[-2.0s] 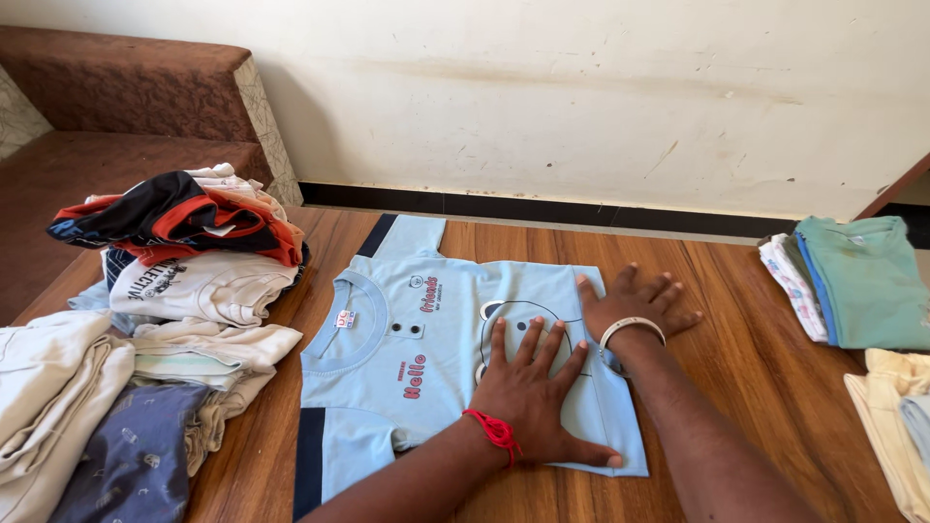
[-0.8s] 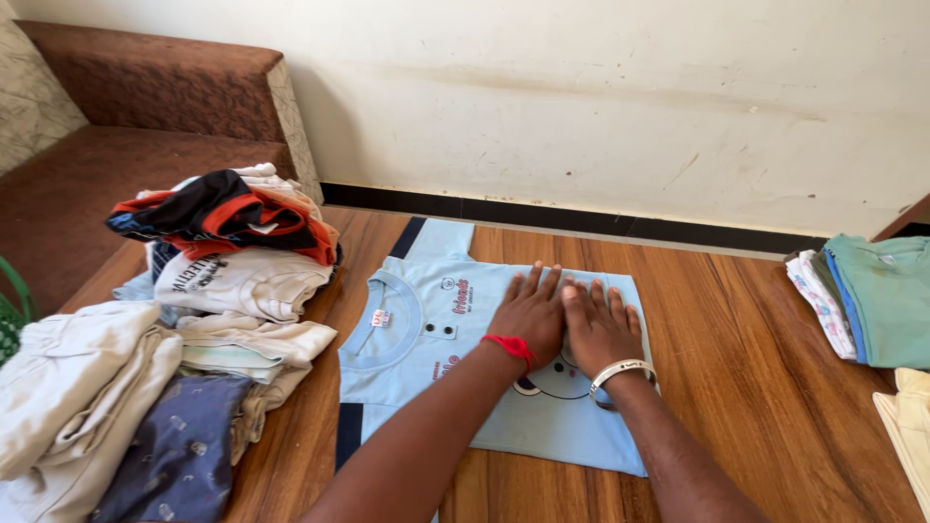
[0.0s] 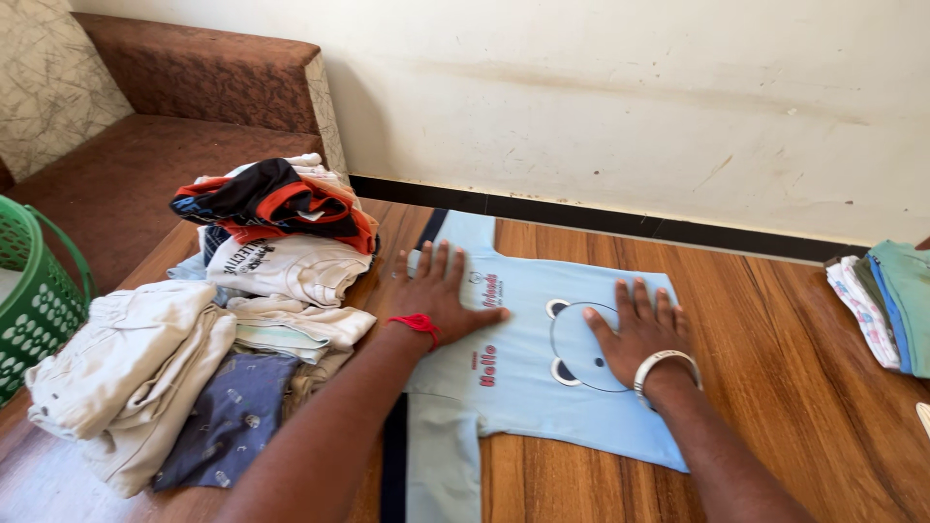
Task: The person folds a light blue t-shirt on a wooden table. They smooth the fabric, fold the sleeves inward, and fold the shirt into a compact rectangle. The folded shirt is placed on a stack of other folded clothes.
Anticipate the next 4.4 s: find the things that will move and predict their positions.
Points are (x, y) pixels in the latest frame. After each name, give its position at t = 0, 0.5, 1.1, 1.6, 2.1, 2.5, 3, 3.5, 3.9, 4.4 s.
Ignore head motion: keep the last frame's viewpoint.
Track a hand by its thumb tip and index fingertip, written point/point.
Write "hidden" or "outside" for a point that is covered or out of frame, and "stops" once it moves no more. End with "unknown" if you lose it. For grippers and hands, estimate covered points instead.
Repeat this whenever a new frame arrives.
light blue t-shirt: (530, 344) (530, 344) (530, 344) (530, 344) (530, 344) (530, 344) (530, 344) (565, 352) (566, 348) (601, 216)
left hand: (509, 317)/(459, 247) (527, 334)/(488, 248) (537, 336)/(498, 262) (534, 382)/(499, 311) (534, 392)/(508, 301) (547, 414)/(498, 313) (481, 276)/(456, 257) (462, 265)/(446, 260) (454, 250)/(435, 253) (459, 195)/(454, 199)
right hand: (592, 314)/(625, 281) (558, 298)/(601, 262) (614, 315)/(646, 278) (621, 321)/(650, 284) (497, 370)/(523, 326) (628, 378)/(663, 336) (671, 329)/(698, 307) (673, 297)/(683, 291) (693, 293)/(696, 295) (737, 243)/(735, 245)

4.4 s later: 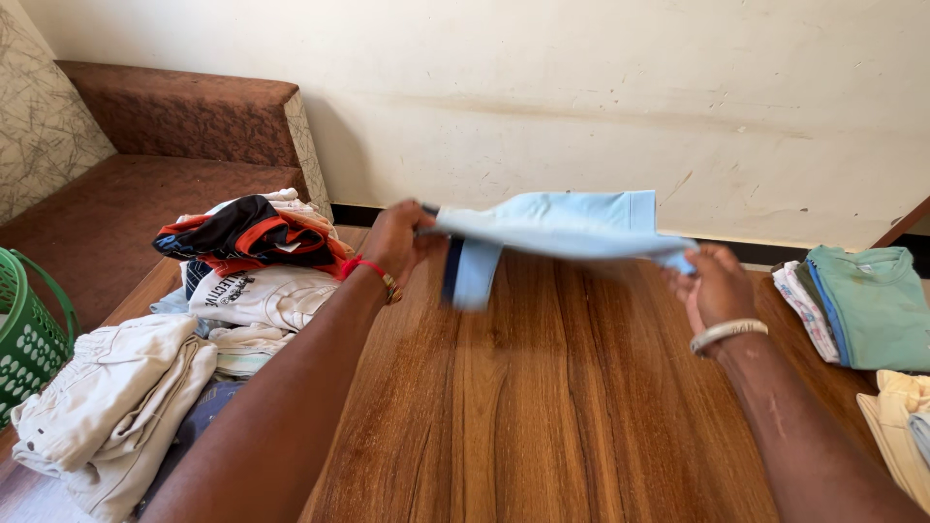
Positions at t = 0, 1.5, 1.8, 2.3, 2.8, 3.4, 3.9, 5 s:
light blue t-shirt: (552, 232) (536, 380) (526, 389) (526, 389) (526, 389) (526, 389) (528, 394) (522, 378)
left hand: (429, 216)/(425, 221) (539, 398)/(496, 319) (536, 413)/(492, 331) (534, 409)/(478, 326) (508, 375)/(486, 326) (411, 301)/(404, 263) (459, 347)/(463, 344) (514, 390)/(472, 315)
right hand: (687, 249)/(686, 251) (629, 353)/(628, 346) (562, 321)/(565, 293) (582, 349)/(614, 314) (504, 391)/(524, 350) (583, 397)/(611, 351) (583, 395)/(611, 346) (574, 354)/(607, 315)

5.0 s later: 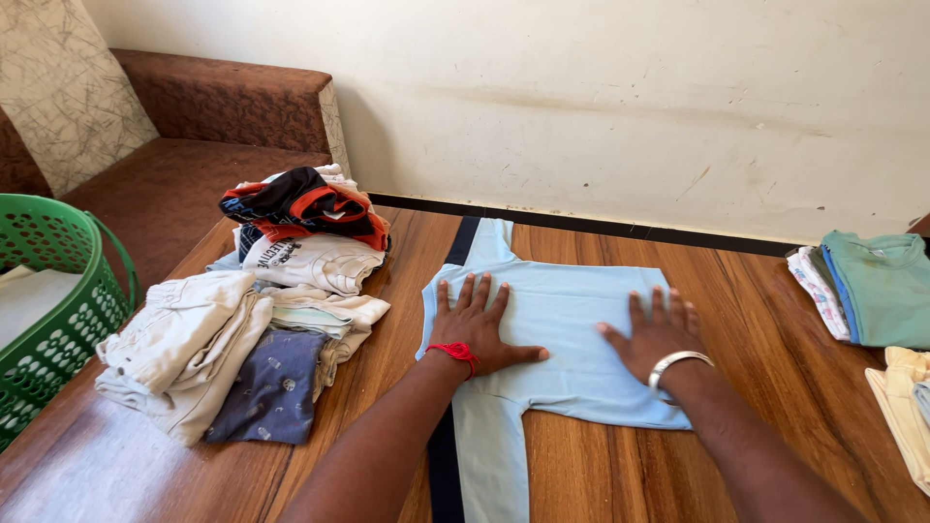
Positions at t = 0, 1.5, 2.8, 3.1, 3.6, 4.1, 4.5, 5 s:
left hand: (542, 353)/(502, 285) (552, 374)/(515, 307) (534, 329)/(501, 277) (532, 354)/(495, 277) (537, 358)/(491, 276) (632, 323)/(621, 290) (675, 372)/(652, 295) (659, 308)/(662, 283)
right hand: (598, 326)/(630, 292) (607, 420)/(625, 346) (608, 360)/(645, 325) (530, 314)/(561, 276) (597, 304)/(625, 274) (628, 305)/(651, 283) (653, 303)/(649, 291) (665, 309)/(665, 280)

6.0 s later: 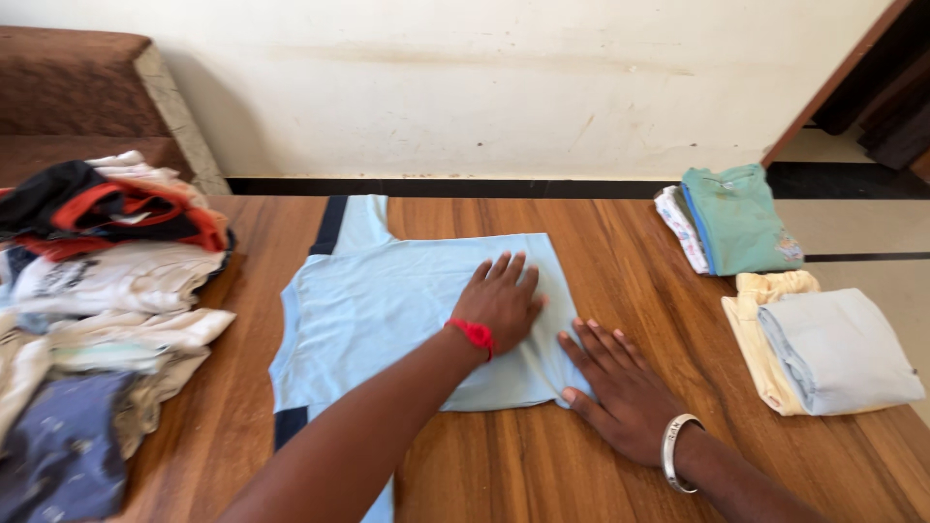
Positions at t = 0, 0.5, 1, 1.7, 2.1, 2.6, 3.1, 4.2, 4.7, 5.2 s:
light blue t-shirt: (424, 323) (424, 323) (424, 323) (424, 323) (424, 323) (424, 323) (430, 317) (406, 310) (429, 323) (429, 328)
left hand: (543, 302)/(530, 267) (532, 373)/(489, 292) (362, 371)/(303, 310) (427, 292)/(388, 246) (381, 286)/(332, 243) (382, 285)/(352, 242) (379, 280)/(352, 240) (378, 283)/(350, 243) (381, 299)/(358, 252) (310, 292)/(314, 278)
right hand: (568, 393)/(565, 335) (493, 325)/(505, 291) (481, 341)/(507, 289) (488, 346)/(514, 293) (479, 348)/(507, 295) (409, 236)/(416, 233) (378, 211)/(392, 216) (350, 148)/(351, 150) (360, 285)/(355, 282) (357, 328)/(360, 317)

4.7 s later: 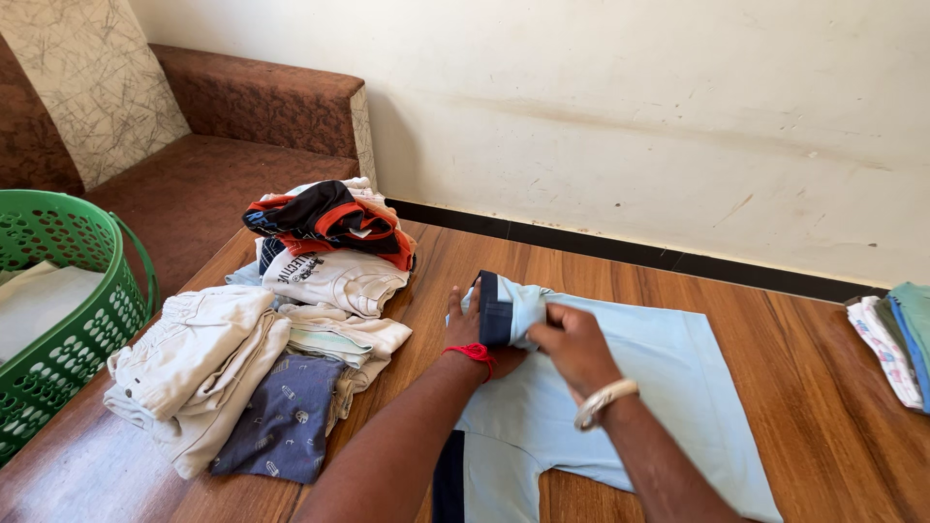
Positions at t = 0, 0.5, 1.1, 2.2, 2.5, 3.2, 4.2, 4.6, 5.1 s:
left hand: (535, 344)/(516, 294) (478, 324)/(479, 311) (473, 369)/(462, 340) (507, 348)/(512, 337) (537, 336)/(530, 293) (510, 286)/(503, 266) (528, 356)/(496, 289) (531, 372)/(494, 290) (520, 346)/(495, 290)
right hand: (527, 329)/(520, 324) (522, 370)/(524, 359) (536, 392)/(515, 365) (478, 413)/(479, 373) (475, 417)/(486, 368) (480, 418)/(490, 365) (522, 313)/(552, 281) (655, 329)/(689, 305) (557, 339)/(586, 305)

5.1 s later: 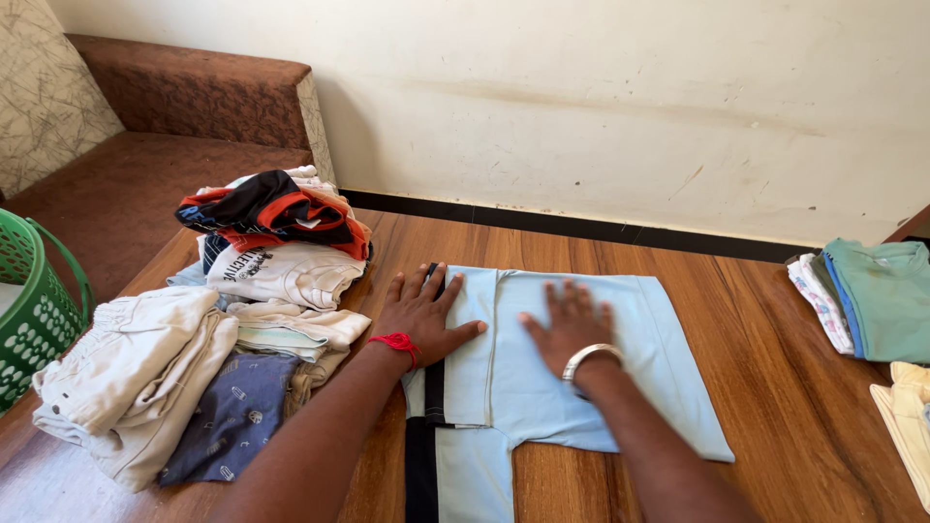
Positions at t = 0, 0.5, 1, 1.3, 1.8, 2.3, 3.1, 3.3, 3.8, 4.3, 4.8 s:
left hand: (483, 327)/(456, 274) (493, 336)/(461, 276) (459, 300)/(466, 279) (468, 327)/(455, 267) unknown
right hand: (521, 318)/(548, 283) (608, 321)/(639, 291) (485, 320)/(479, 289) (462, 336)/(478, 287) (464, 357)/(518, 268) (444, 364)/(482, 277) (444, 400)/(484, 310) (446, 430)/(490, 332) (463, 399)/(492, 342) (625, 369)/(662, 331) (515, 351)/(533, 317)

